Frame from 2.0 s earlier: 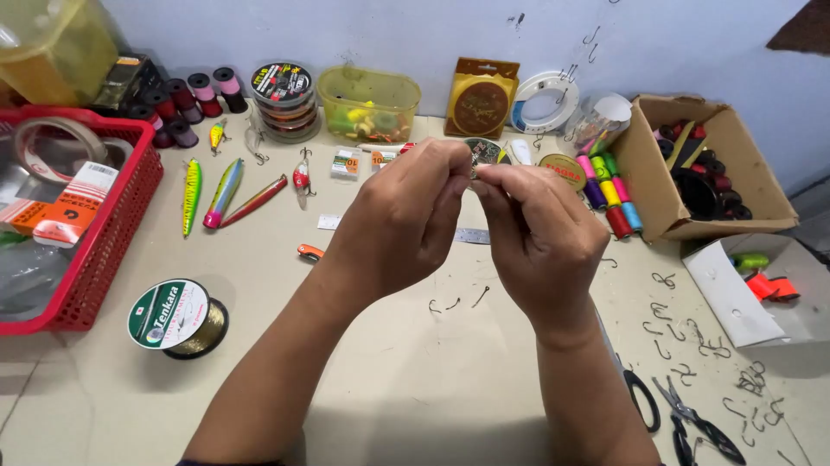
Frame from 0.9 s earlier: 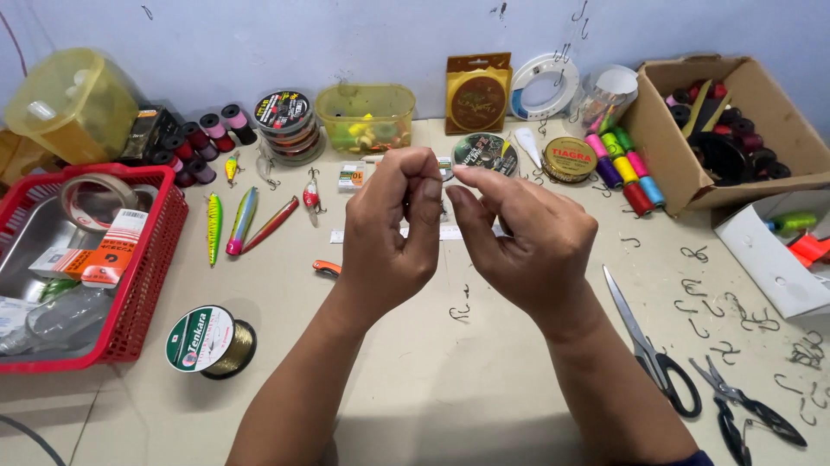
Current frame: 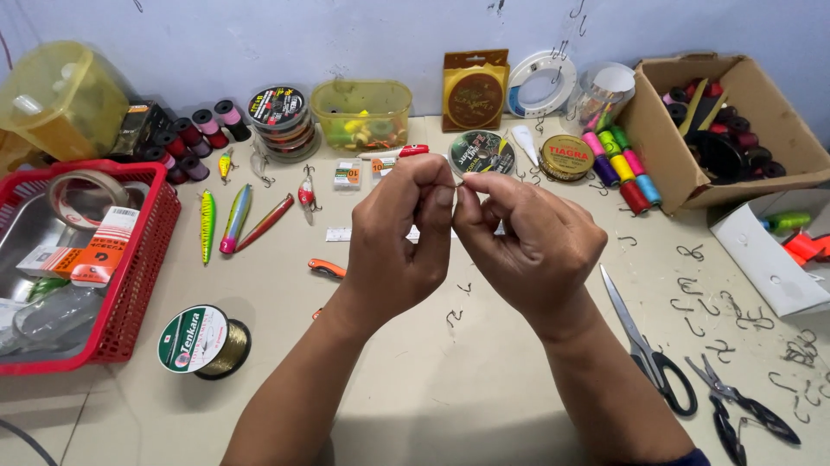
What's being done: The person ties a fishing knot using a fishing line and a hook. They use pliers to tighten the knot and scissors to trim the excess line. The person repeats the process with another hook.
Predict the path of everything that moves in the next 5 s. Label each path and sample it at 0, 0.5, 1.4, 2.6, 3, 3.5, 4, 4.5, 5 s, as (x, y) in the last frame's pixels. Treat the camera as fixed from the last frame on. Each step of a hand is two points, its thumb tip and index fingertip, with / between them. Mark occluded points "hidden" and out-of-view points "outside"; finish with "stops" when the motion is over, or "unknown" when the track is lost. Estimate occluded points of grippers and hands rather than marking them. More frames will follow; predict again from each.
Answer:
fishing line with black hooks: (458, 185) (456, 187) (413, 227) (342, 281) (329, 311) (329, 313) (331, 317) (361, 280) (385, 273)
orange-handled pliers: (328, 269) (328, 269) (328, 269) (328, 269) (328, 269) (328, 269) (328, 269) (339, 287) (325, 269)
left hand: (443, 189)/(444, 195) (438, 190)/(444, 195) (390, 229)/(398, 205) (316, 295)/(332, 299) (321, 314)/(320, 345) (318, 317)/(319, 348) (320, 321)/(321, 352) (349, 303)/(335, 258) (321, 281)/(328, 263)
right hand: (471, 180)/(469, 181) (468, 184)/(468, 184) (433, 223)/(436, 217) (357, 274)/(354, 269) (339, 303)/(329, 305) (349, 302)/(333, 307) (349, 303)/(331, 309) (386, 263)/(373, 267) (405, 255)/(393, 260)

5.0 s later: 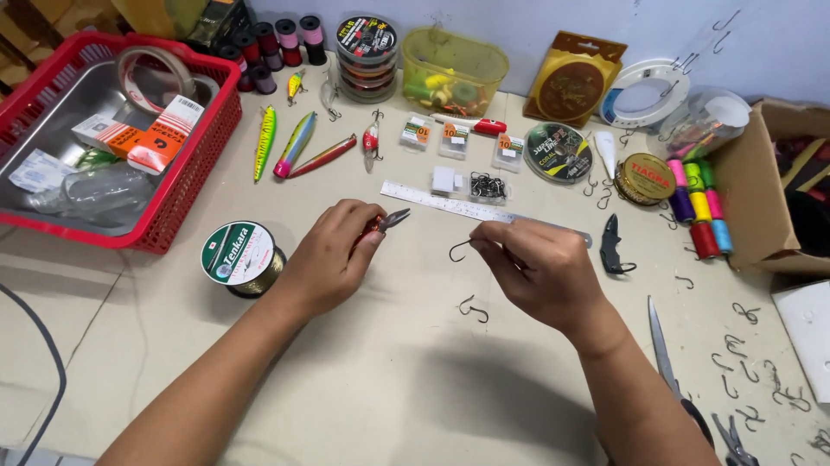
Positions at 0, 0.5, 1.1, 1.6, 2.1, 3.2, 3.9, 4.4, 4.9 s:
fishing line with black hooks: (458, 247) (432, 267) (422, 266) (421, 268) (422, 272) (422, 269) (554, 246) (584, 249) (621, 240)
orange-handled pliers: (384, 224) (398, 274) (394, 272) (392, 274) (389, 277) (386, 273) (374, 231) (386, 236) (390, 245)
left hand: (379, 235)/(386, 218) (394, 270)/(417, 267) (390, 269)/(412, 265) (390, 268)/(410, 271) (391, 277)/(406, 277) (401, 281)/(404, 277) (367, 246)/(367, 230) (390, 251)/(397, 228) (561, 302)/(575, 267)
right hand: (483, 235)/(472, 237) (456, 252)/(443, 257) (446, 254)/(436, 259) (446, 253)/(436, 259) (446, 256)/(436, 259) (459, 251)/(445, 263) (571, 241)/(576, 242) (596, 247)/(595, 247) (647, 230)/(638, 233)

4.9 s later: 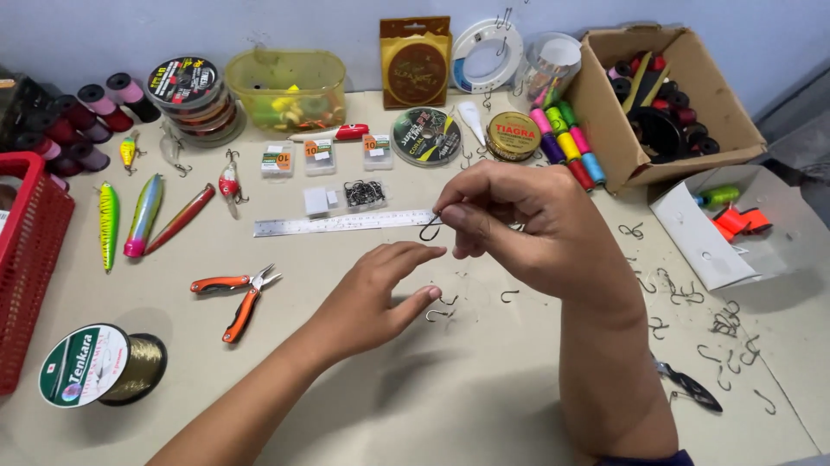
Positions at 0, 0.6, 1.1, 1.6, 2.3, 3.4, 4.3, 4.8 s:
fishing line with black hooks: (429, 228) (448, 259) (513, 313) (620, 259) (554, 144) (410, 268) (417, 295) (418, 296)
left hand: (438, 292)/(444, 251) (399, 245)/(426, 211) (451, 300)/(471, 305) (418, 282)/(434, 319) (234, 162)/(255, 192) (245, 246)/(253, 255) (403, 318)/(403, 271) (401, 299)/(401, 296)
right hand: (448, 211)/(444, 216) (466, 240)/(460, 237) (529, 284)/(515, 279) (625, 227)/(605, 231) (563, 133)/(546, 132) (488, 242)/(469, 244) (446, 266)/(424, 256) (438, 256)/(420, 248)

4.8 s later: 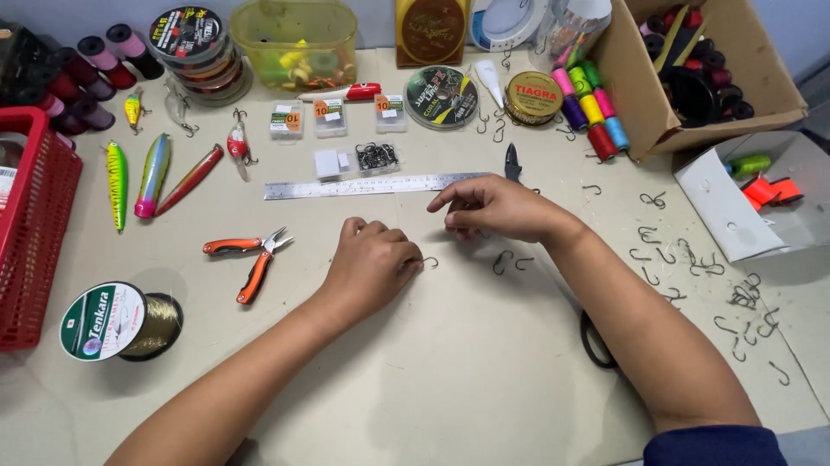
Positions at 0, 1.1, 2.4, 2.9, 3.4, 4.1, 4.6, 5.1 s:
fishing line with black hooks: (429, 261) (439, 228) (393, 172) (431, 157) (431, 143) (449, 165) (457, 181) (474, 184)
black-handled scissors: (591, 330) (591, 330) (591, 330) (616, 292) (642, 295) (573, 216) (537, 205) (541, 212)
left hand: (412, 265)/(412, 261) (413, 213)/(391, 159) (391, 179)/(387, 182) (422, 172)/(416, 179) (421, 160)/(416, 166) (440, 180)/(435, 193) (453, 196)/(447, 205) (456, 210)/(468, 200)
right hand: (451, 221)/(433, 213) (450, 220)/(448, 225) (691, 349)/(700, 325) (610, 335)/(625, 301) (652, 340)/(647, 309) (551, 275)/(594, 229) (538, 235)/(568, 211) (540, 236)/(565, 215)

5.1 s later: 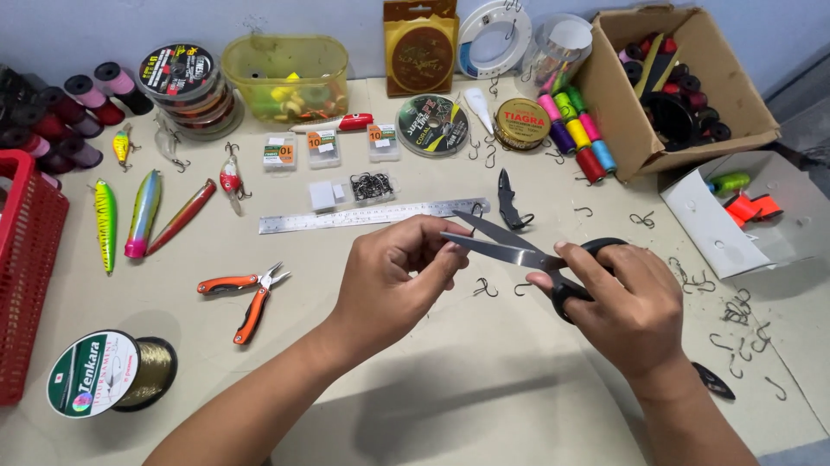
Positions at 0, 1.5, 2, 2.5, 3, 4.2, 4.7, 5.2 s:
fishing line with black hooks: (472, 224) (471, 229) (473, 221) (460, 214) (437, 193) (379, 213) (357, 225) (395, 249)
black-handled scissors: (545, 263) (547, 271) (593, 274) (658, 313) (600, 328) (593, 334) stops
left hand: (455, 250)/(466, 240) (464, 260)/(467, 259) (460, 246)/(464, 248) (450, 237)/(451, 240) (429, 213)/(432, 214) (362, 212)/(368, 209) (343, 221)/(347, 214) (364, 254)/(366, 257)
right hand: (538, 270)/(562, 249) (548, 271)/(566, 260) (557, 281)/(599, 265) (617, 338)/(657, 303) (582, 355)/(608, 340) (458, 253)/(455, 245) (515, 231)/(508, 228) (563, 201)/(563, 206)

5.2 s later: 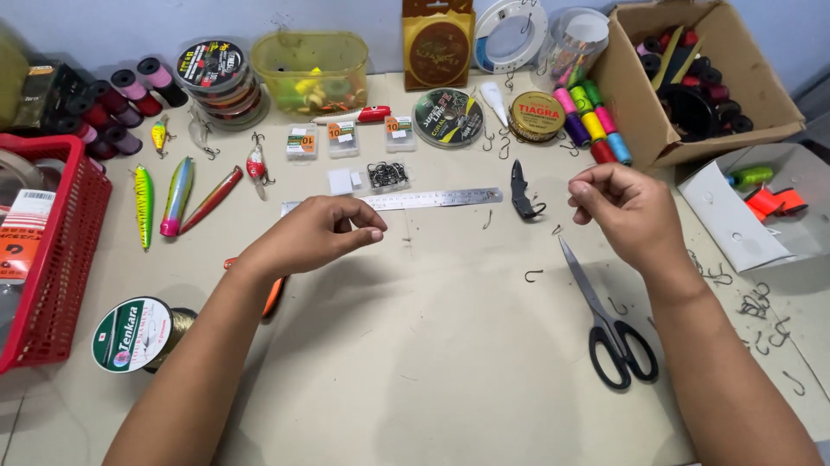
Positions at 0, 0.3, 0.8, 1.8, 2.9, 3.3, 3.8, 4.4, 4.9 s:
fishing line with black hooks: (409, 230) (418, 222) (405, 239) (409, 237) (462, 243) (463, 236) (447, 242) (430, 236) (428, 231)
left hand: (378, 234)/(381, 238) (367, 222)/(369, 231) (366, 231)/(363, 244) (405, 225)/(409, 214) (452, 247)/(458, 241) (454, 243)/(457, 242) (432, 226)/(428, 236) (419, 217)/(417, 227) (416, 214)/(414, 225)
right hand: (573, 186)/(573, 191) (585, 176)/(585, 181) (566, 192)/(569, 195) (428, 249)/(431, 233) (495, 205)/(475, 209) (493, 207)/(472, 212) (654, 289)/(655, 286) (673, 364)/(697, 331) (667, 375)/(700, 341)

